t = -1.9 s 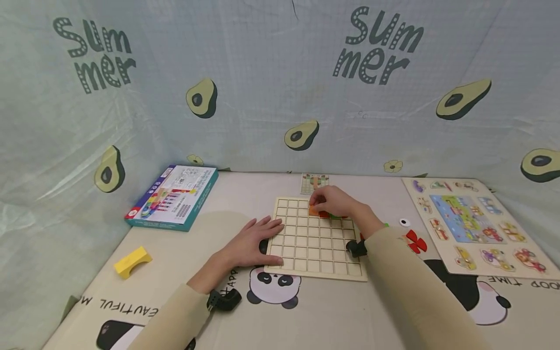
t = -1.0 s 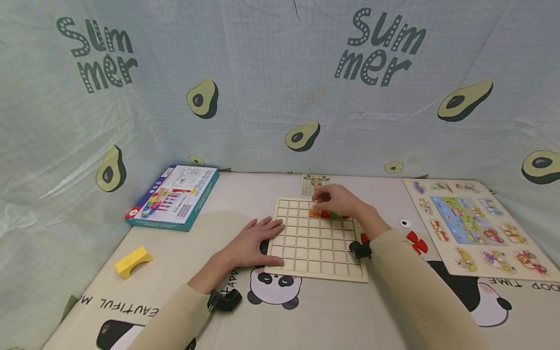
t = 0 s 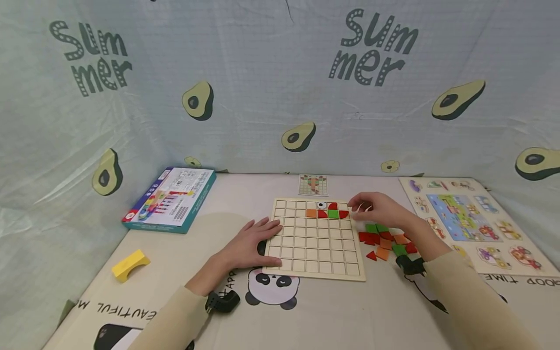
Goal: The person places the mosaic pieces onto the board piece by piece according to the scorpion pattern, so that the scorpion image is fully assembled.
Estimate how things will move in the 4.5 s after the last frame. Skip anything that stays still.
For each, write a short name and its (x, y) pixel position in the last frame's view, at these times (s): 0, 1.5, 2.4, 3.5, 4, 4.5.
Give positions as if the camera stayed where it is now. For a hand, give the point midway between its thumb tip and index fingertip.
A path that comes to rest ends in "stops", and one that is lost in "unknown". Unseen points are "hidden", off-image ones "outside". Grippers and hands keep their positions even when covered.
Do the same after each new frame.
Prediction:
red quarter-circle tile: (362, 236) (362, 237) (345, 218) (319, 211) (307, 209) (300, 209)
right hand: (346, 214) (358, 236) (337, 221) (314, 213) (304, 208) (297, 208)

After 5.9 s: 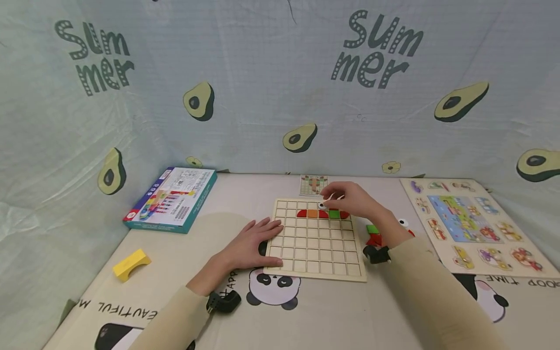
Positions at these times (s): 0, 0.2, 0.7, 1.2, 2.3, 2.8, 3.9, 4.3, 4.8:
round white eye tile: (403, 222) hidden hidden hidden (400, 221) (364, 209) (310, 194) (302, 199) (301, 203)
right hand: (320, 201) (331, 201) (365, 203) (390, 216) (392, 221) (360, 209) (307, 193) (299, 197) (298, 203)

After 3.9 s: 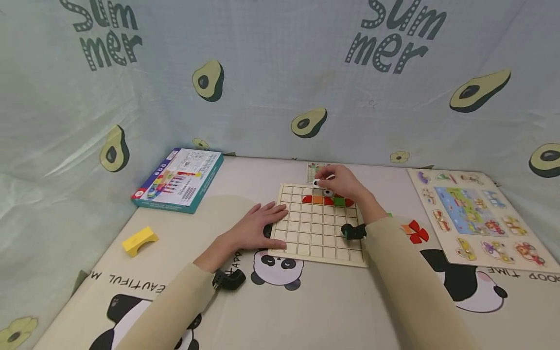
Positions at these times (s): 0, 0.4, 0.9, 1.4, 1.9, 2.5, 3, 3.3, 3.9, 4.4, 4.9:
round white eye tile: (317, 182) (309, 187) (308, 191) stops
right hand: (313, 181) (306, 184) (304, 190) (310, 186) (338, 201) (370, 217) (380, 224) (379, 229) (378, 232) (378, 232) (379, 223)

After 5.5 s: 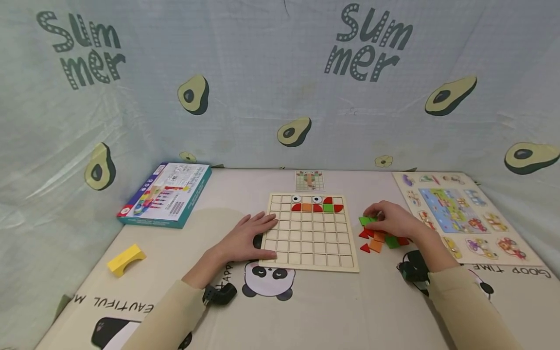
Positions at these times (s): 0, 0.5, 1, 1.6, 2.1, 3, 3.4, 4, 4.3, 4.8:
green square tile: (365, 221) (362, 223) (352, 214) (318, 203) (298, 200) (285, 206) stops
right hand: (360, 222) (359, 222) (348, 210) (316, 201) (297, 197) (282, 203) (284, 202) (293, 200) (300, 200) (318, 202)

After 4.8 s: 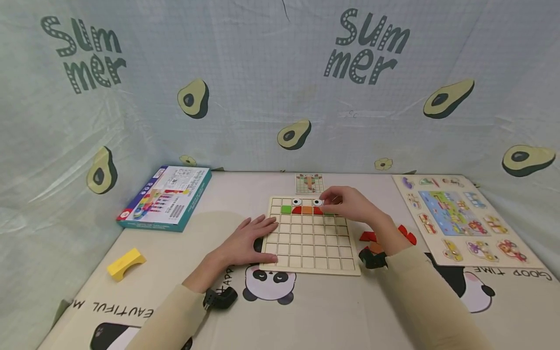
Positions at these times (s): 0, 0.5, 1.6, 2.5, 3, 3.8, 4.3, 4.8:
red quarter-circle tile: (369, 236) (369, 236) (369, 236) (364, 237) (353, 223) (313, 212) (297, 208) (287, 205)
right hand: (317, 205) (342, 208) (365, 235) (363, 234) (347, 221) (308, 211) (295, 208) (284, 204)

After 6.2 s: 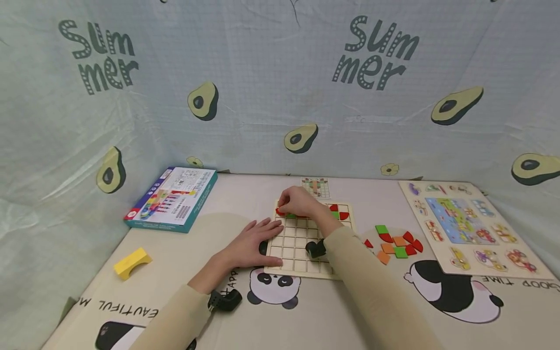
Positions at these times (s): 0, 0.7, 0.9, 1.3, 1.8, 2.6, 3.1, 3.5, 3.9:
right hand: (276, 209) (280, 208) (278, 209) (279, 211) (293, 206) (330, 211) (353, 222) (371, 227) (392, 227)

